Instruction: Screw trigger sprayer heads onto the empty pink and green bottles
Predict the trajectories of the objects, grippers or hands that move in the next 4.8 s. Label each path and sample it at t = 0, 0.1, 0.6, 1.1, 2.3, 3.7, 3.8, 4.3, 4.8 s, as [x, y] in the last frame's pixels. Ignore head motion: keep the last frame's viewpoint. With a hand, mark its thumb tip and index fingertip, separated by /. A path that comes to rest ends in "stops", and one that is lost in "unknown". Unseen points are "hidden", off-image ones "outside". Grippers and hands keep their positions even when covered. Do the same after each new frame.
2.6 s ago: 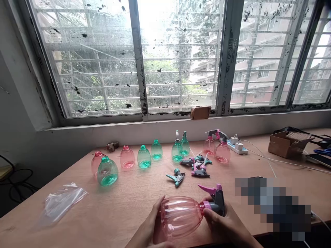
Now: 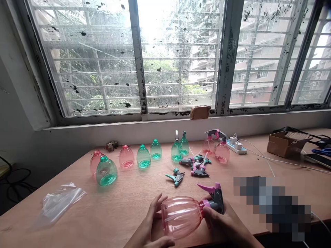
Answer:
left hand: [171, 241]/[162, 193] [172, 242]/[160, 191] [165, 226]/[165, 196] [169, 243]/[163, 195] [170, 238]/[166, 197] outside/[163, 196] [165, 234]/[163, 195] [168, 236]/[167, 197] [167, 239]/[165, 197]

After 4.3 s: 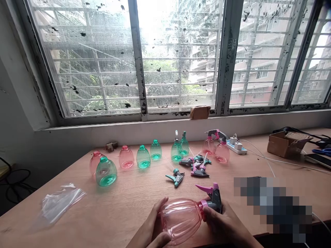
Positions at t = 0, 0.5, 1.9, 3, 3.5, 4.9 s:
left hand: [168, 236]/[167, 198] [168, 240]/[165, 197] [161, 229]/[165, 199] [163, 245]/[162, 196] [168, 238]/[165, 200] [163, 220]/[165, 196]
right hand: [204, 205]/[202, 209] [203, 209]/[199, 203] [201, 211]/[200, 205] [200, 214]/[193, 202] [201, 209]/[195, 195] [202, 199]/[198, 197]

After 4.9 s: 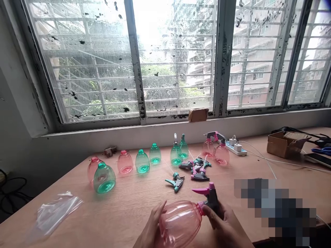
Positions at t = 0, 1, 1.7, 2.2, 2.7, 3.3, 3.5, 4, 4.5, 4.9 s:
pink plastic bottle: [180, 223] [233, 162] stops
pink and grey trigger sprayer head: [210, 198] [232, 143] stops
green plastic bottle: [142, 163] [142, 163] [142, 163] [142, 175] [168, 222] [157, 206] [159, 208] [162, 221] [160, 206] [171, 215]
teal and grey trigger sprayer head: [176, 183] [176, 183] [176, 183] [176, 183] [176, 183] [181, 200] [179, 202] [191, 210] [236, 182] [233, 183]
left hand: [162, 229]/[164, 202] outside/[175, 218] outside/[179, 232] [158, 220]/[156, 213] [175, 244]/[166, 202] [156, 212]/[148, 197] [158, 213]/[149, 199] [148, 211]/[150, 199] [159, 211]/[152, 196] [168, 229]/[160, 199]
right hand: [202, 204]/[198, 202] [230, 147]/[239, 146] [159, 166]/[155, 153] [139, 178]/[146, 164] [171, 246]/[172, 197] [182, 215]/[178, 195] [182, 224]/[178, 197] [191, 226]/[188, 202] [230, 184]/[225, 193] [227, 184]/[215, 187]

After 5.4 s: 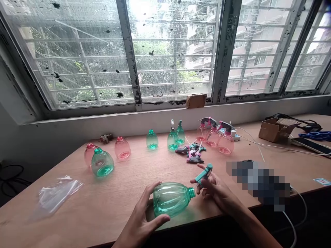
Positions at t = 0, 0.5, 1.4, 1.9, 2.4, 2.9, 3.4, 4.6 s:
teal and grey trigger sprayer head: [204, 176] [205, 188] [209, 189] [209, 188] [207, 186] stops
left hand: [167, 214]/[162, 184] [165, 211]/[161, 184] [161, 210]/[162, 187] [157, 199]/[157, 181] [167, 219]/[160, 184] [167, 220]/[161, 185] [159, 203]/[159, 184] [167, 222]/[159, 182]
right hand: [201, 179]/[194, 170] [195, 193]/[190, 184] [195, 198]/[193, 192] [195, 195]/[193, 192] [195, 194]/[194, 191] [196, 194]/[194, 194] [196, 192]/[194, 189] [195, 192]/[193, 189]

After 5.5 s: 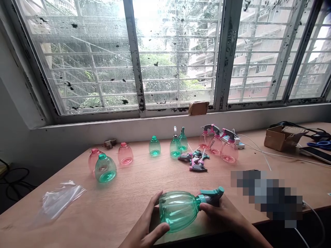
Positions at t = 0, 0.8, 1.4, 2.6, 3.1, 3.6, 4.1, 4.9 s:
left hand: [165, 223]/[163, 193] [164, 220]/[161, 193] [168, 231]/[165, 194] [167, 235]/[164, 194] [164, 217]/[161, 191] [162, 216]/[163, 192] [161, 214]/[162, 192] [170, 229]/[164, 191]

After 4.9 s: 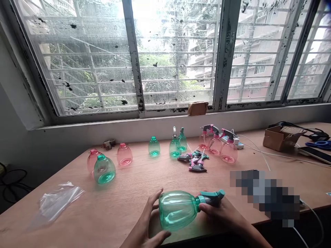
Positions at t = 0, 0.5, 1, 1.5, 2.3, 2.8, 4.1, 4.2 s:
green plastic bottle: [177, 209] [177, 208] [176, 212] [178, 211] [180, 215] [178, 212] [177, 213] [177, 216]
left hand: [169, 231]/[163, 192] [168, 227]/[160, 191] [166, 230]/[163, 193] [163, 222]/[161, 193] [171, 241]/[165, 196] [168, 231]/[163, 194] [165, 231]/[161, 192] [158, 217]/[161, 193]
right hand: [198, 205]/[199, 208] [198, 207]/[198, 205] [198, 208]/[198, 207] [199, 207]/[198, 205] [200, 207]/[198, 204] [199, 208]/[197, 204] [198, 211]/[197, 207] [198, 212]/[197, 209]

